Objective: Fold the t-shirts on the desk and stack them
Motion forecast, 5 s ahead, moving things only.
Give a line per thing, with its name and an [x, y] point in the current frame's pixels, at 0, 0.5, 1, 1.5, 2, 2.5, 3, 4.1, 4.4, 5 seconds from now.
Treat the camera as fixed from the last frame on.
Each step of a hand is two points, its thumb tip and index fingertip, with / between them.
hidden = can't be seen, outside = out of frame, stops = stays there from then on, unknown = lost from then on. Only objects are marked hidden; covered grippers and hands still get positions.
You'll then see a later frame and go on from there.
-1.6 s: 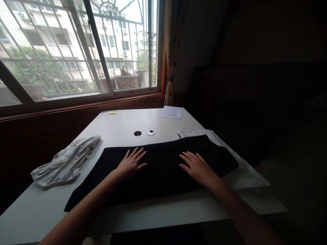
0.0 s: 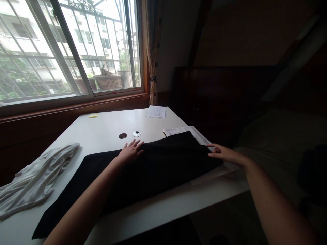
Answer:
left hand: [143, 152]/[144, 142] [142, 151]/[141, 141] [144, 154]/[148, 147] [143, 154]/[144, 145] [138, 152]/[138, 143] [131, 149]/[130, 143] unknown
right hand: [208, 153]/[205, 146] [186, 133]/[188, 134] [188, 129]/[187, 128] [175, 148]/[173, 140] [186, 144]/[185, 137] [187, 143]/[188, 136] [169, 149]/[166, 141] [183, 137]/[181, 133] stops

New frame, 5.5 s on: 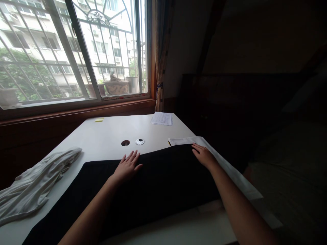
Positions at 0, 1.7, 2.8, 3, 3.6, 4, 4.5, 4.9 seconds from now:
black t-shirt: [146, 185] [136, 191] [100, 200] [117, 195] [127, 191] [123, 192] stops
left hand: [142, 165]/[141, 153] [79, 177]/[85, 165] [68, 169]/[76, 162] [76, 176]/[84, 165] [95, 177]/[96, 173] [92, 170]/[94, 170] [93, 167]/[94, 165] [119, 173]/[125, 164]
right hand: [194, 150]/[190, 145] [210, 154]/[215, 151] [142, 185]/[140, 165] [151, 170]/[147, 155] outside/[114, 239] outside/[112, 243] outside outside

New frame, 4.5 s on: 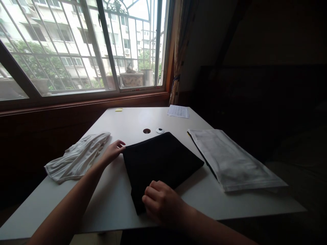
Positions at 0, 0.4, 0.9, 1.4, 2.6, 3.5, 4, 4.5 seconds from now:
black t-shirt: [159, 165] [160, 166] [161, 166] [161, 166] [161, 166] [158, 169] [167, 173] [168, 172]
left hand: [127, 147]/[126, 145] [149, 154]/[153, 147] [145, 147]/[145, 140] [144, 147]/[143, 140] [130, 146]/[131, 141] [136, 150]/[135, 143] [138, 159]/[138, 158] [154, 155]/[148, 143]
right hand: [147, 207]/[147, 205] [151, 216]/[144, 207] [156, 178]/[149, 174] unknown

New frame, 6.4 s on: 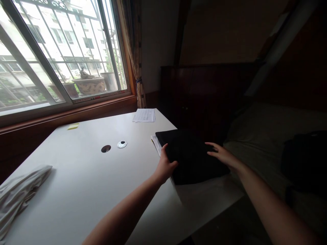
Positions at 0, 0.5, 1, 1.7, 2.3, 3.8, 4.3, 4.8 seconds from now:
black t-shirt: [192, 157] [194, 167] [192, 162] [188, 161] stops
right hand: [208, 151]/[204, 142] [207, 153]/[205, 148] [195, 136]/[196, 128] [189, 147]/[185, 141] [199, 155]/[195, 147] [152, 141]/[154, 134] [149, 147]/[150, 138] [178, 132]/[179, 129]

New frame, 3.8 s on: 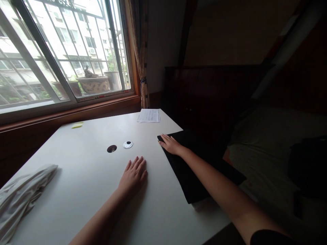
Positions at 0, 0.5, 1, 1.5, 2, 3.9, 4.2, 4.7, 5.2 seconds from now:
right hand: [160, 142]/[161, 135] [156, 148]/[156, 139] [185, 133]/[185, 130] [169, 137]/[170, 132] [157, 146]/[154, 141] unknown

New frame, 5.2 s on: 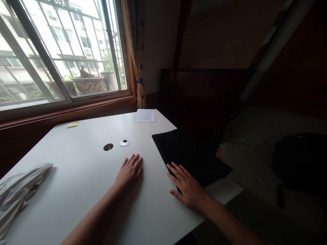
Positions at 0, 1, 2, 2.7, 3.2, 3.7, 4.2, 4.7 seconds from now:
crumpled white t-shirt: [18, 193] [18, 193] outside [112, 203] [104, 197] [108, 197] [105, 194] [91, 199]
left hand: [141, 168]/[143, 158] [141, 168]/[143, 159] [7, 218]/outside [71, 186]/[86, 181] [52, 191]/[82, 178] [44, 184]/[52, 175] [64, 233]/[72, 222] outside
right hand: [172, 191]/[165, 172] [182, 161]/[178, 150] [152, 198]/[142, 186] [146, 217]/[138, 188] [131, 183]/[129, 168] [133, 148]/[132, 143] [149, 183]/[144, 186] [168, 142]/[169, 140]

